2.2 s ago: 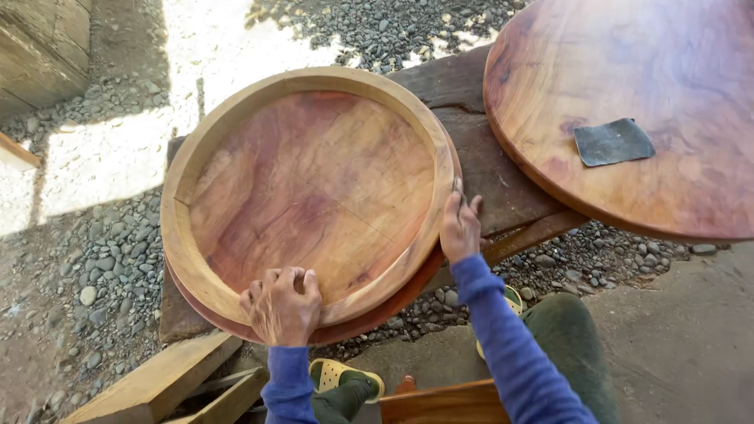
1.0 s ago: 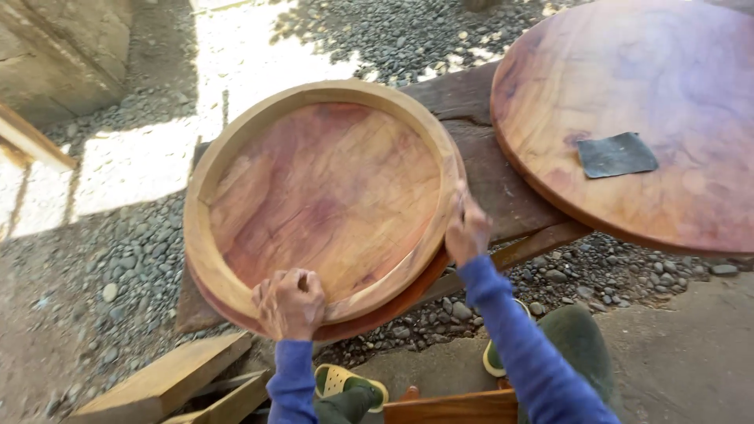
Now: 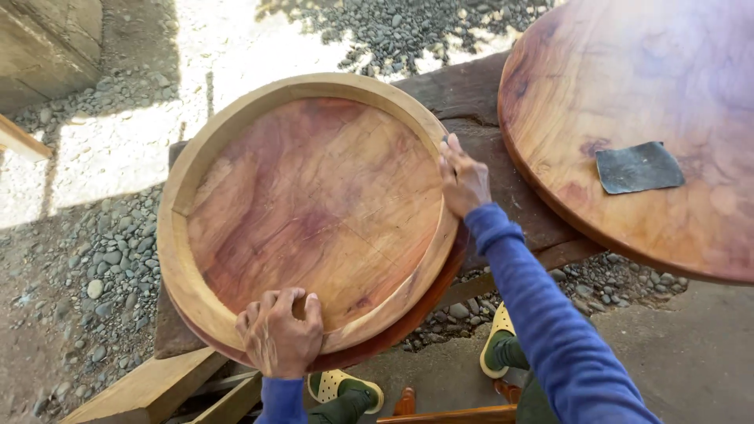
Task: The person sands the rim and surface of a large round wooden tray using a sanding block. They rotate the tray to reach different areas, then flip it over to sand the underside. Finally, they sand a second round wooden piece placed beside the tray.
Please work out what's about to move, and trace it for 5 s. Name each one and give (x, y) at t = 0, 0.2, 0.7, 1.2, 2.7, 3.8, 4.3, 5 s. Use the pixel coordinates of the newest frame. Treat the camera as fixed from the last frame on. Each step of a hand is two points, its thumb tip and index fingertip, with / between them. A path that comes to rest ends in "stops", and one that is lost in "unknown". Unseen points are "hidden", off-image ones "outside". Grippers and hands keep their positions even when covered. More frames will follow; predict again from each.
round wooden tray with raised rim: (311, 219) (311, 222) (307, 222) (310, 221) (310, 224) (318, 219) (320, 219) (330, 221)
small folded gray sandpaper: (447, 140) (448, 215) (453, 201) (450, 203) hidden hidden hidden hidden
left hand: (312, 299)/(302, 295) (312, 298)/(300, 296) (309, 300)/(298, 297) (308, 298)/(298, 296) (304, 300)/(299, 301) stops
right hand: (444, 161)/(443, 146) (448, 231)/(448, 211) (455, 224)/(456, 196) (449, 220)/(451, 194) (468, 229)/(469, 205) (464, 224)/(465, 204) (463, 215)/(462, 191) (470, 222)/(474, 197)

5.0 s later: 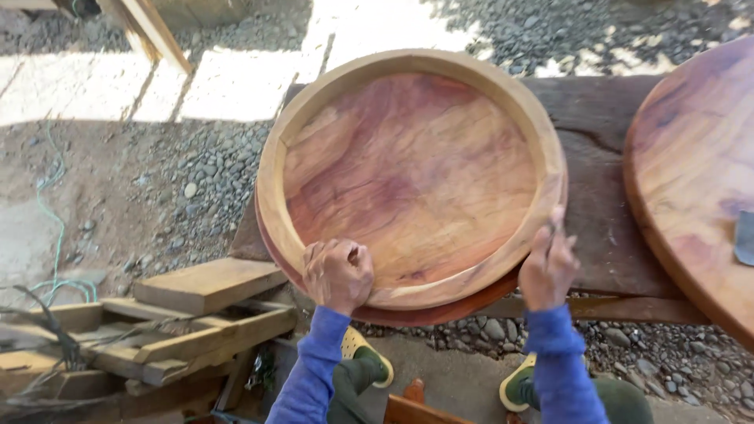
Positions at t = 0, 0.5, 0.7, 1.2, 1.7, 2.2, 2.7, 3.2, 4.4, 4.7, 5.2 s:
round wooden tray with raised rim: (410, 186) (385, 193) (378, 193) (376, 187) (383, 193) (393, 195) (390, 200) (397, 215) (372, 202) (368, 205) (380, 196)
small folded gray sandpaper: hidden hidden (557, 165) (544, 135) (531, 134) hidden hidden hidden hidden hidden (505, 264)
left hand: (360, 247)/(358, 251) (358, 252)/(355, 257) (354, 252)/(350, 257) (350, 252)/(348, 254) (352, 258)/(348, 261) (357, 260)/(353, 260) (351, 253)/(349, 259) (374, 292)/(368, 299) (358, 298)/(349, 303) (312, 283)/(307, 284) (323, 266)/(319, 273)
right hand: (546, 231)/(558, 209) (552, 225)/(560, 204) (559, 167)/(558, 155) (545, 137)/(540, 127) (526, 143)/(531, 121) (516, 138)/(517, 118) (514, 215)/(515, 221) (522, 225)/(525, 238) (487, 238)/(494, 240) (457, 255)/(458, 257) (499, 274)/(510, 258)

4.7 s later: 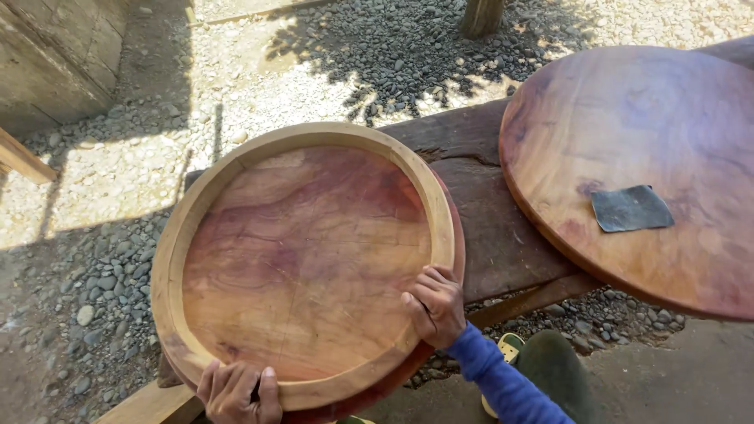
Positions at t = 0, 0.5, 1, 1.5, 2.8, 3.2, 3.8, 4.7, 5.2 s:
round wooden tray with raised rim: (307, 271) (311, 248) (303, 247) (301, 256) hidden hidden (299, 271) (298, 228) (298, 228)
small folded gray sandpaper: hidden (450, 285) (450, 219) hidden (414, 147) (414, 153) (425, 224) (453, 398) (403, 327)
left hand: (270, 371)/(264, 374) (277, 349)/(275, 357) (274, 351)/(273, 357) (273, 356)/(271, 360) unknown
right hand: (408, 296)/(409, 296) (448, 297)/(453, 278) (451, 229)/(453, 214) (440, 227)/(464, 196) (419, 151)/(415, 134) (421, 161)/(416, 140) (420, 169)/(426, 152) (462, 363)/(443, 363) (576, 276)/(578, 276)

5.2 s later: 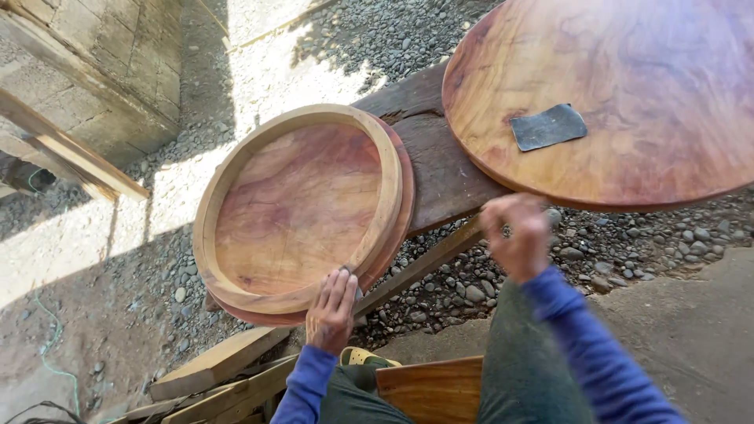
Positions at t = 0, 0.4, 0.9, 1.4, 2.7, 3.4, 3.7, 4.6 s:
small folded gray sandpaper: (345, 271) (346, 267) (346, 262) (347, 258) (358, 219) (338, 259) (367, 204) (315, 286)
left hand: (351, 295)/(352, 275) (388, 246)/(387, 230) (373, 260)/(369, 240) (379, 262)/(374, 245) (385, 223)/(382, 215) (367, 264)/(363, 252) (394, 205)/(389, 199) (315, 300)/(307, 279)
right hand: (487, 211)/(489, 211) (544, 170)/(565, 156) (544, 171)/(564, 158) (546, 173)/(567, 159) (543, 163)/(553, 153) (547, 169)/(556, 163) (548, 167)/(556, 159) (566, 172)/(576, 165)

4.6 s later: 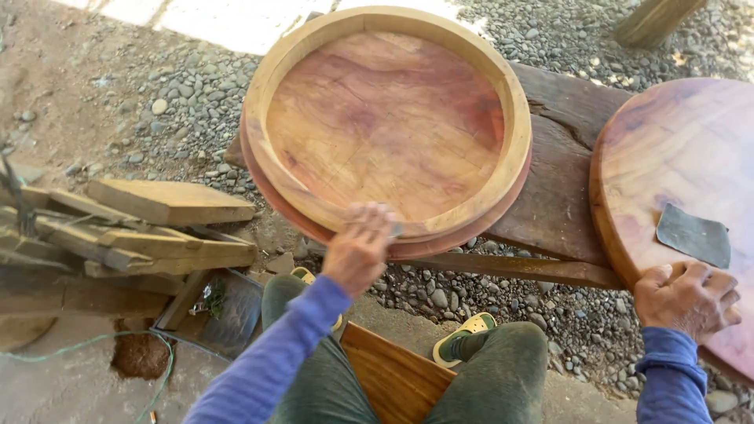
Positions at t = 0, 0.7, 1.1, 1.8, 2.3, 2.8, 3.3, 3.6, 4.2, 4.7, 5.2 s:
round wooden tray with raised rim: (385, 130) (385, 130) (392, 147) (379, 134) (379, 134) (379, 134) (379, 134) (379, 134) (356, 153) (360, 152) (380, 175)
small folded gray sandpaper: (392, 227) (402, 247) (308, 187) (349, 248) (435, 272) (460, 285) (478, 290) hidden hidden hidden (528, 204)
left hand: (382, 240)/(390, 216) (402, 260)/(400, 240) (310, 190)/(305, 177) (349, 259)/(344, 234) (428, 284)/(427, 258) (435, 265)/(422, 246) (486, 218)/(470, 182) (426, 204)/(425, 180) (297, 171)/(273, 152) (300, 165)/(279, 150) (289, 157)/(290, 144)
right hand: (669, 286)/(681, 286) (529, 252)/(542, 230) (341, 237)/(356, 205) (413, 250)/(433, 216) (438, 292)/(445, 277) (484, 277)/(465, 261) (494, 283)/(485, 271) (502, 217)/(516, 202) (476, 165)/(515, 133) (484, 161)/(516, 129) (497, 207)/(538, 185)

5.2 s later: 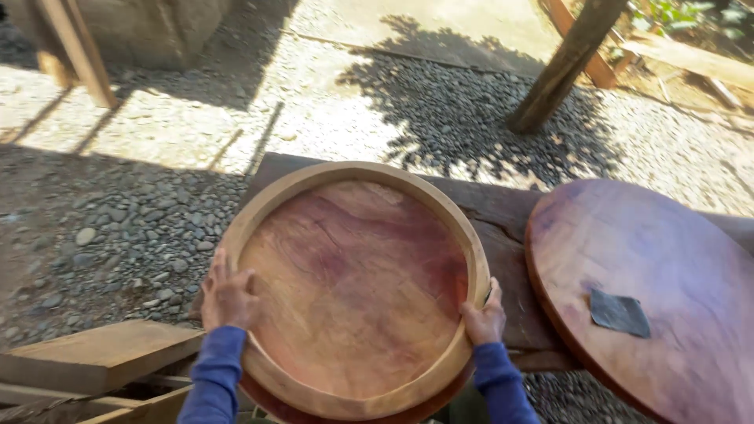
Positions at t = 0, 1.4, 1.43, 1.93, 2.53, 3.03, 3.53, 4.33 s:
round wooden tray with raised rim: (353, 294) (364, 298) (365, 297) (378, 297) (373, 288) (351, 292) (346, 285) (344, 282)
left hand: (253, 286)/(253, 272) (274, 330)/(255, 300) (275, 329)/(255, 300) (265, 323)/(251, 294) (244, 274)/(251, 246) (244, 294)/(223, 256) stops
right hand: (462, 302)/(491, 276) (479, 332)/(482, 320) (486, 319)/(488, 309) (502, 292)/(506, 283) (492, 334)/(492, 323) (469, 341)/(480, 327) (477, 331)/(484, 316) (474, 259)/(478, 247)

